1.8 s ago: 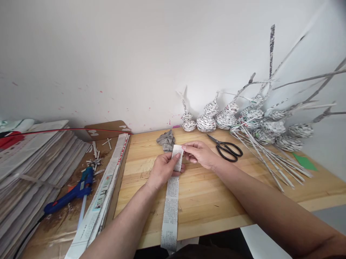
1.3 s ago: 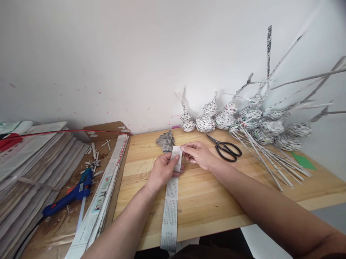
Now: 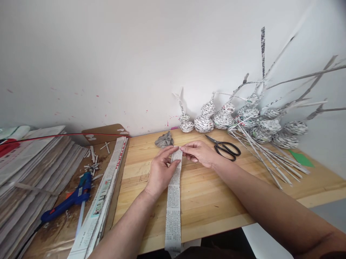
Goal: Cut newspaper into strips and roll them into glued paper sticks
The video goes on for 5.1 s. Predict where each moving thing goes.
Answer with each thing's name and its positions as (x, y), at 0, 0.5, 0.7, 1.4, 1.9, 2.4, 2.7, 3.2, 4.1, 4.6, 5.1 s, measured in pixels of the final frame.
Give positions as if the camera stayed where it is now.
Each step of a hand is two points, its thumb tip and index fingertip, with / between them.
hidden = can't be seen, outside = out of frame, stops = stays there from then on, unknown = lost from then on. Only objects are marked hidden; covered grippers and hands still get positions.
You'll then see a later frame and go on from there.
left hand: (178, 159)/(179, 148) (178, 160)/(178, 148) (178, 161)/(179, 148) (182, 163)/(173, 143) (185, 162)/(181, 156) (180, 157)/(181, 160) (183, 158)/(183, 164) (184, 160)/(186, 165) (184, 161)/(186, 163) (181, 156)/(186, 163) (183, 162)/(186, 164)
right hand: (180, 149)/(181, 153) (181, 149)/(182, 153) (180, 148)/(182, 152) (179, 148)/(186, 152) (177, 151)/(183, 155) (175, 155)/(176, 156) stops

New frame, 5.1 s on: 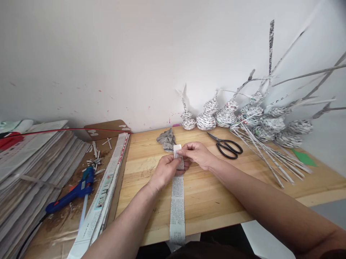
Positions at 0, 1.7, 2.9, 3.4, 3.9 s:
left hand: (185, 158)/(188, 161) (182, 152)/(182, 152) (185, 155)/(188, 160) (190, 166)/(190, 164) (189, 160)/(188, 162)
right hand: (177, 152)/(182, 154) (176, 138)/(173, 146) (180, 151)/(184, 158) (179, 153)/(183, 157) (178, 154)/(184, 156)

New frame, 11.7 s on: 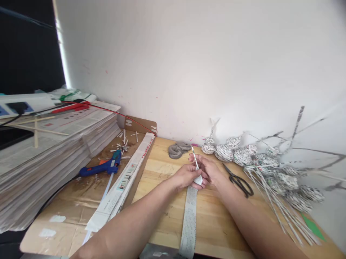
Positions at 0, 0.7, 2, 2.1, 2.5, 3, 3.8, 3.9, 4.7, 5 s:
long newspaper strip: (191, 196) (193, 200) (193, 202) (194, 202) (194, 200) (196, 201) (195, 199) stops
left hand: (207, 169)/(206, 177) (209, 178)/(207, 186) (213, 185)/(209, 191) stops
right hand: (197, 155)/(190, 154) (204, 164)/(199, 162) (204, 168)/(204, 172) (205, 167)/(208, 171) (205, 166)/(202, 170) (205, 168)/(207, 172) (204, 169)/(202, 171) (205, 168)/(206, 171) (206, 165)/(203, 168) (206, 167)/(202, 170)

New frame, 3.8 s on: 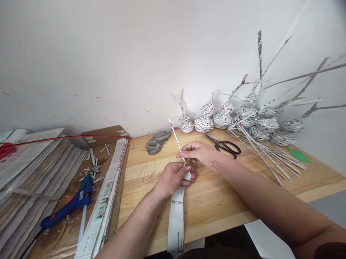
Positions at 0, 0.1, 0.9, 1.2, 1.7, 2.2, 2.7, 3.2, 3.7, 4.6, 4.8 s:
long newspaper strip: (180, 190) (181, 189) (180, 189) (182, 188) (183, 189) (183, 188) (181, 186) (177, 174) (180, 173) (180, 176) (180, 180)
crumpled gray cloth: (157, 142) (157, 142) (157, 142) (157, 142) (157, 142) (157, 142) (157, 142) (157, 142) (161, 139) (166, 139) (166, 139)
left hand: (195, 166)/(195, 172) (195, 167)/(196, 173) (194, 166)/(195, 172) (195, 166)/(196, 173) (194, 166)/(196, 173) (194, 167)/(196, 173) (190, 162)/(192, 169) (176, 152)/(181, 164) (165, 145)/(162, 135) (170, 145)/(167, 140) (186, 152)/(186, 151)
right hand: (178, 155)/(180, 157) (179, 153)/(185, 154) (180, 150)/(180, 152) (180, 151)/(180, 154) (181, 150)/(182, 152) (179, 146)/(182, 151) (178, 155)/(181, 159) (179, 152)/(183, 154) (178, 154)/(183, 156) stops

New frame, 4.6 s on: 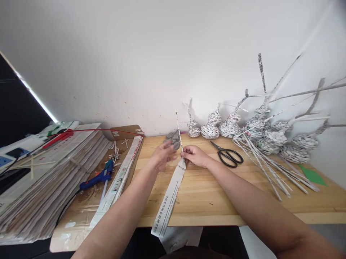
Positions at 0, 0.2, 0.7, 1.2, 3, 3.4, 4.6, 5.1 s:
left hand: (175, 145)/(173, 141) (185, 152)/(187, 152) (188, 164)/(188, 163) (189, 165)/(188, 170) (186, 162)/(192, 166) (184, 158)/(188, 163) (191, 165)/(193, 171) (191, 165)/(192, 172)

